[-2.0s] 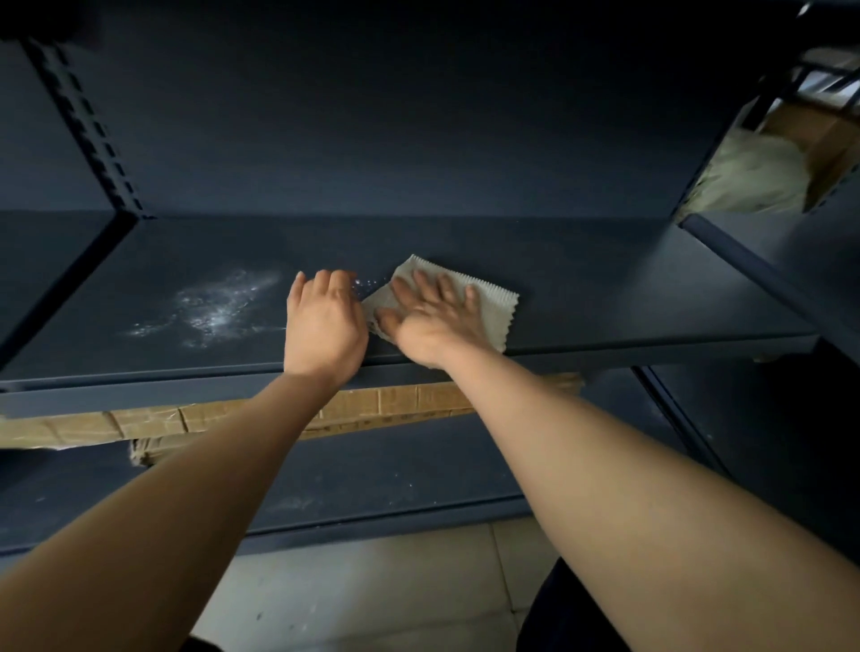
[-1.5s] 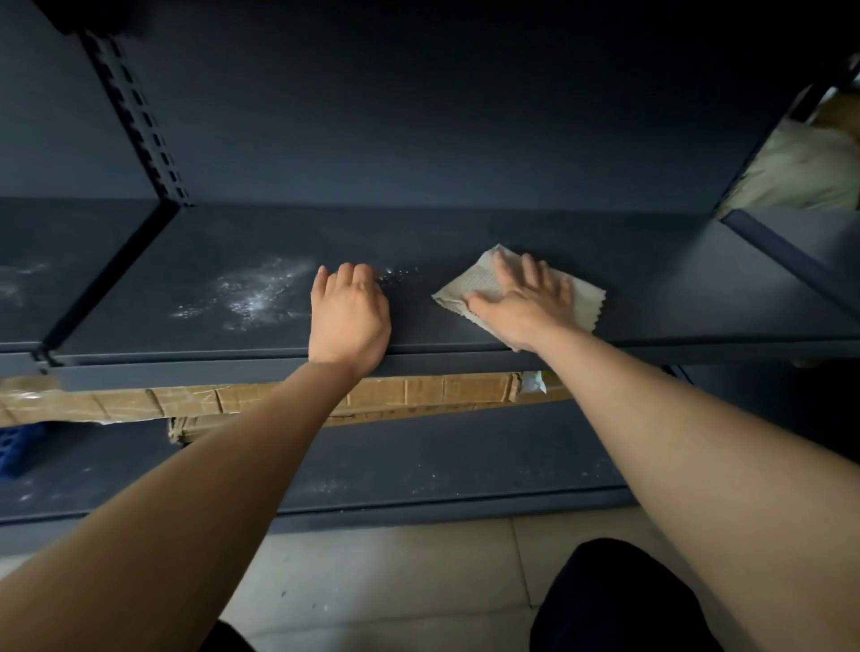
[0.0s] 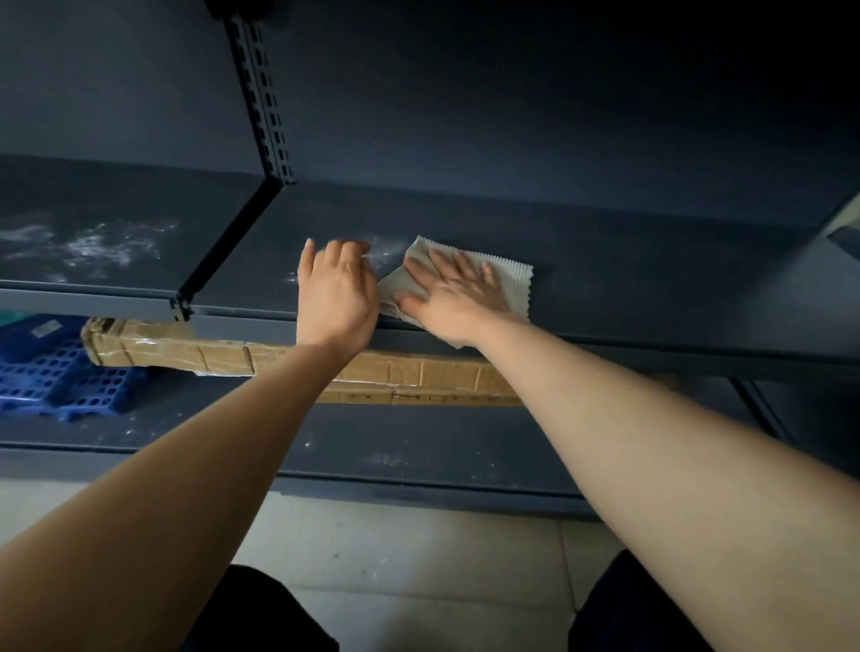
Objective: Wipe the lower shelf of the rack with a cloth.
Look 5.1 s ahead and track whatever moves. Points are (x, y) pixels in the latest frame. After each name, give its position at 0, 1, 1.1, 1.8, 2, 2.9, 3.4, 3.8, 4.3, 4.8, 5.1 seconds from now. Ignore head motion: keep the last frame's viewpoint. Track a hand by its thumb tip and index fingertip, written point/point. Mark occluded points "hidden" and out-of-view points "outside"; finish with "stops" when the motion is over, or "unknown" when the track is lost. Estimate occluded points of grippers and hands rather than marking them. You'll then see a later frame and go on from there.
beige ribbed cleaning cloth: (458, 289) (485, 271) (478, 267) (410, 260) (450, 273) (382, 272) (386, 258) (331, 232) (326, 229) (308, 245) (286, 252)
left hand: (357, 260)/(361, 248) (330, 247)/(328, 238) (330, 246)/(326, 238) (322, 244)/(315, 236) (322, 245)/(318, 238) (273, 238)/(279, 236) (271, 240)/(272, 242) (263, 231)/(263, 235) (266, 233)/(265, 235) (172, 230)/(184, 210) (176, 233)/(189, 216)
right hand: (398, 290)/(409, 252) (433, 270)/(462, 225) (427, 266)/(459, 221) (358, 262)/(364, 229) (408, 273)/(411, 240) (320, 269)/(356, 229) (332, 258)/(365, 218) (271, 238)/(291, 205) (273, 235)/(288, 201) (253, 247)/(283, 210) (220, 257)/(256, 217)

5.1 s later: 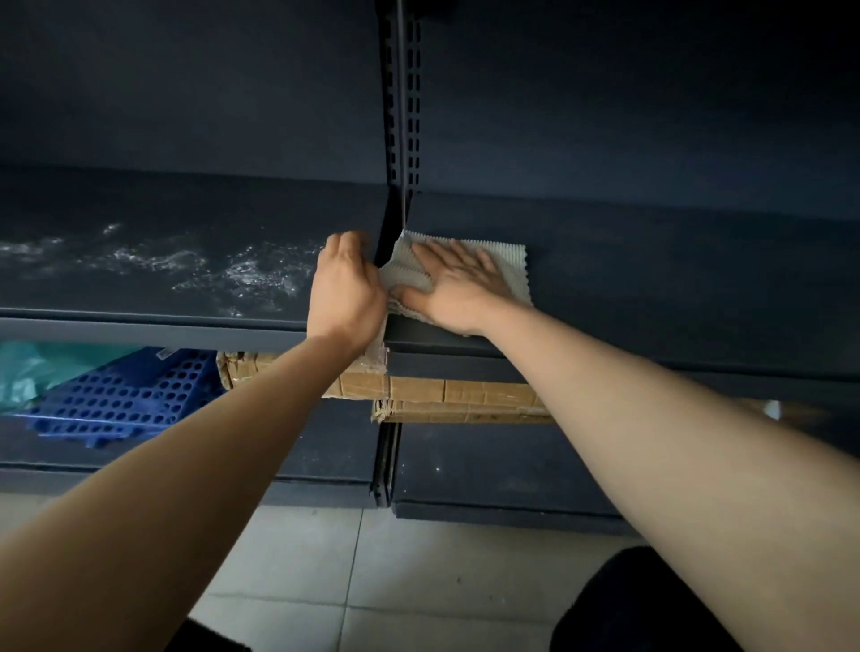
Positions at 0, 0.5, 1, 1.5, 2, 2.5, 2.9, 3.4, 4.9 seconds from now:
beige ribbed cleaning cloth: (454, 276) (483, 298) (452, 286) (442, 298) (327, 286) (338, 273) (347, 273) (335, 250) (199, 255)
left hand: (359, 261)/(362, 240) (366, 277)/(379, 259) (351, 275)/(366, 258) (324, 291)/(343, 274) (190, 281)/(211, 263) (179, 261)/(201, 243) (229, 255)/(248, 240) (223, 254)/(238, 240) (60, 247)/(91, 231)
right hand: (394, 285)/(415, 236) (424, 293)/(460, 251) (393, 276)/(430, 238) (385, 286)/(418, 250) (269, 266)/(306, 246) (285, 259)/(326, 234) (297, 257)/(332, 231) (284, 243)/(315, 215) (134, 244)/(172, 218)

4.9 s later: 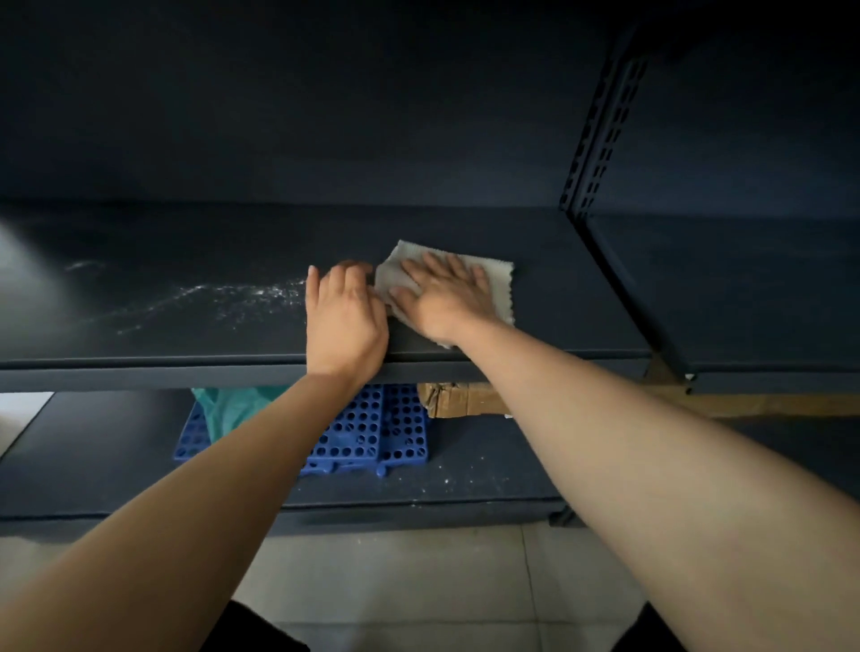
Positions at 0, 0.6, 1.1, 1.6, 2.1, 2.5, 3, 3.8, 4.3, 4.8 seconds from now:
beige ribbed cleaning cloth: (445, 289) (413, 294) (387, 291) (386, 301) (502, 310) (498, 280) (479, 258) (256, 276) (327, 287) (190, 288)
left hand: (366, 291)/(365, 273) (290, 287)/(301, 272) (281, 291)/(289, 272) (280, 292)/(285, 276) (408, 310)/(415, 286) (414, 302)/(419, 273) (397, 290)/(398, 273) (133, 292)/(160, 276) (160, 290)/(190, 270) (18, 285)/(53, 267)
right hand: (395, 282)/(405, 254) (360, 286)/(386, 255) (332, 282)/(362, 253) (330, 294)/(360, 263) (452, 293)/(482, 265) (450, 267)/(473, 240) (437, 252)/(450, 227) (191, 278)/(214, 246) (277, 282)/(301, 253) (122, 288)/(163, 250)

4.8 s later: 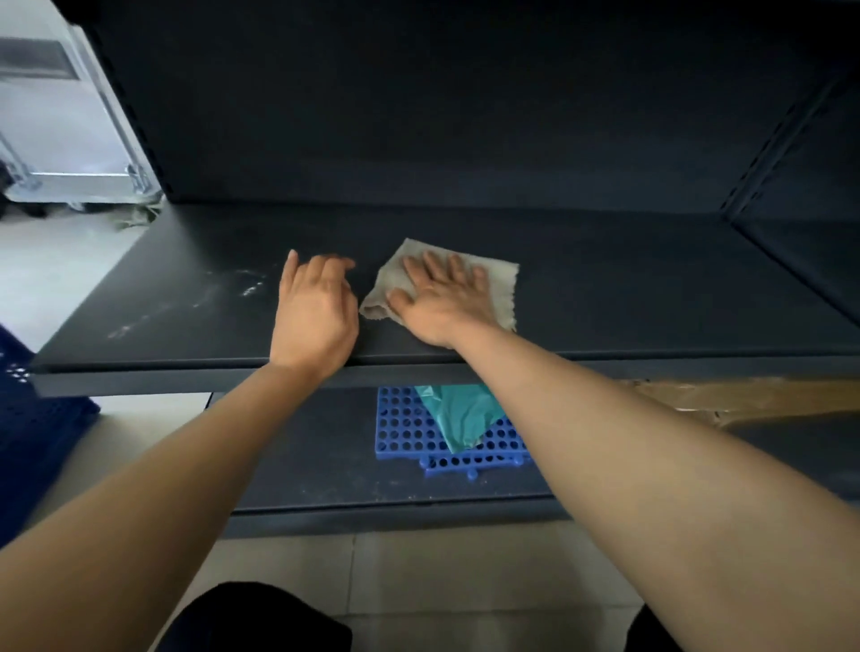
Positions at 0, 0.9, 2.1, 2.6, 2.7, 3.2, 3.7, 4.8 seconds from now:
beige ribbed cleaning cloth: (443, 289) (488, 295) (413, 286) (328, 259) (334, 262) (380, 286) (279, 285) (258, 256)
left hand: (340, 286)/(345, 268) (312, 292)/(312, 282) (281, 289)/(284, 274) (248, 283)/(245, 274) (250, 282)/(249, 275) (233, 284)/(240, 280) (160, 283)/(170, 274) (136, 278)/(144, 268)
right hand: (392, 288)/(407, 252) (442, 287)/(457, 256) (363, 284)/(381, 249) (274, 265)/(281, 235) (287, 266)/(291, 237) (326, 296)/(338, 256) (209, 296)/(227, 257) (195, 265)/(208, 234)

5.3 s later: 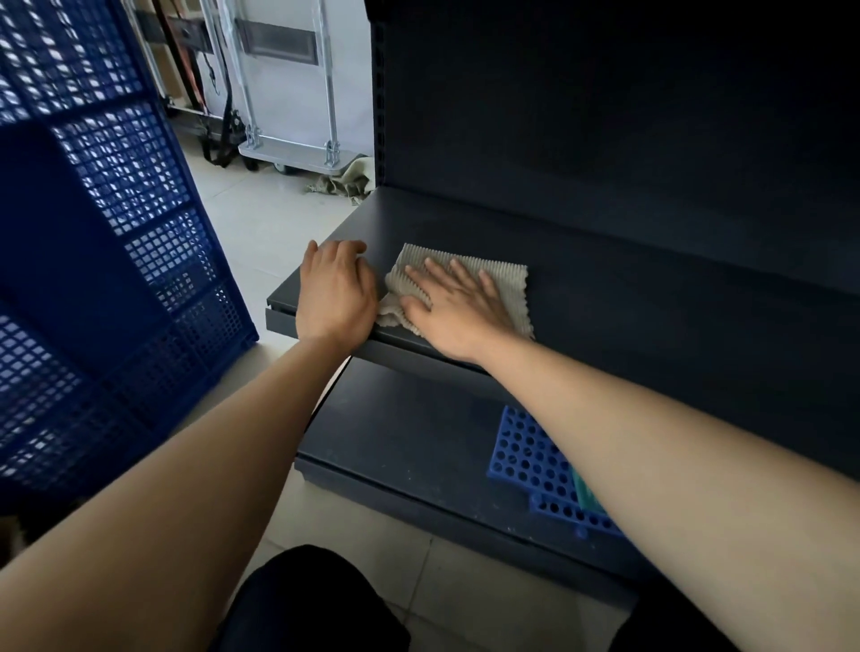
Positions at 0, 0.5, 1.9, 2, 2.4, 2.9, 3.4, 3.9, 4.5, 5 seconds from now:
beige ribbed cleaning cloth: (457, 293) (415, 267) (365, 273) (340, 275) (345, 288) (459, 307) (628, 329) (651, 342) (532, 303) (705, 382)
left hand: (355, 258)/(358, 249) (312, 266)/(316, 253) (222, 316)/(236, 295) (218, 316)/(230, 294) (257, 305)/(271, 284) (386, 296)/(387, 284) (525, 298)/(525, 284) (642, 321)/(625, 282) (582, 329)/(555, 282) (783, 442)/(768, 374)
right hand: (406, 292)/(406, 261) (361, 262)/(375, 234) (313, 267)/(329, 236) (276, 274)/(298, 241) (277, 294)/(286, 257) (401, 307)/(405, 269) (576, 319)/(581, 284) (697, 283)/(682, 284) (687, 314)/(699, 294) outside

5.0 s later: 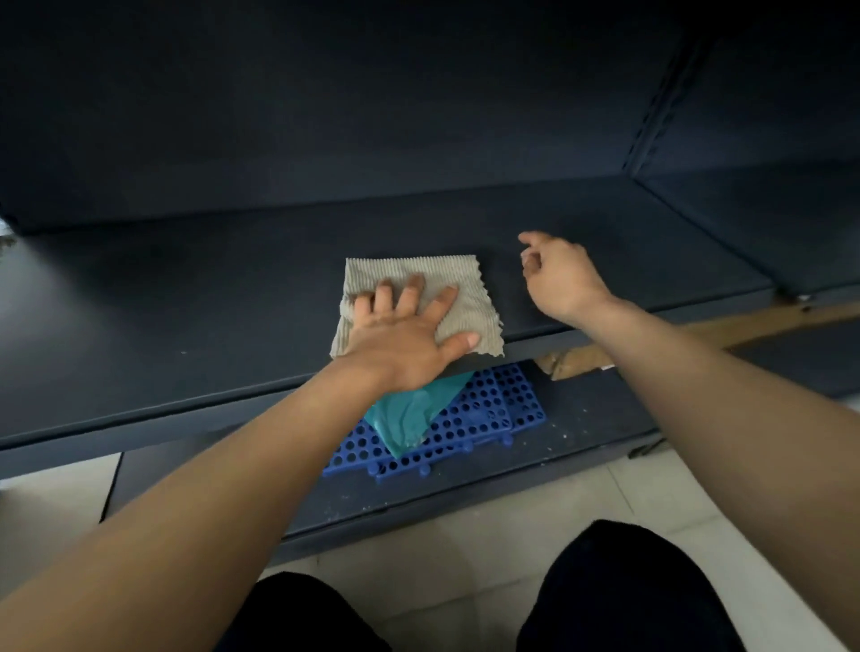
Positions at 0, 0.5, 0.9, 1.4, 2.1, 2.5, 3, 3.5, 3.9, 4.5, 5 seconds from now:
beige ribbed cleaning cloth: (415, 307) (511, 293) (364, 302) (157, 334) (431, 301) (612, 304) outside outside hidden hidden hidden
left hand: (476, 329)/(457, 277) (556, 314)/(554, 276) (409, 313)/(407, 276) (215, 331)/(197, 294) (476, 307)/(459, 273) (624, 327)/(653, 288) outside outside unknown
right hand: (532, 255)/(523, 234) (627, 290)/(629, 264) (427, 263)/(434, 236) (272, 274)/(282, 245) (522, 260)/(521, 236) (713, 270)/(710, 245) outside outside unknown

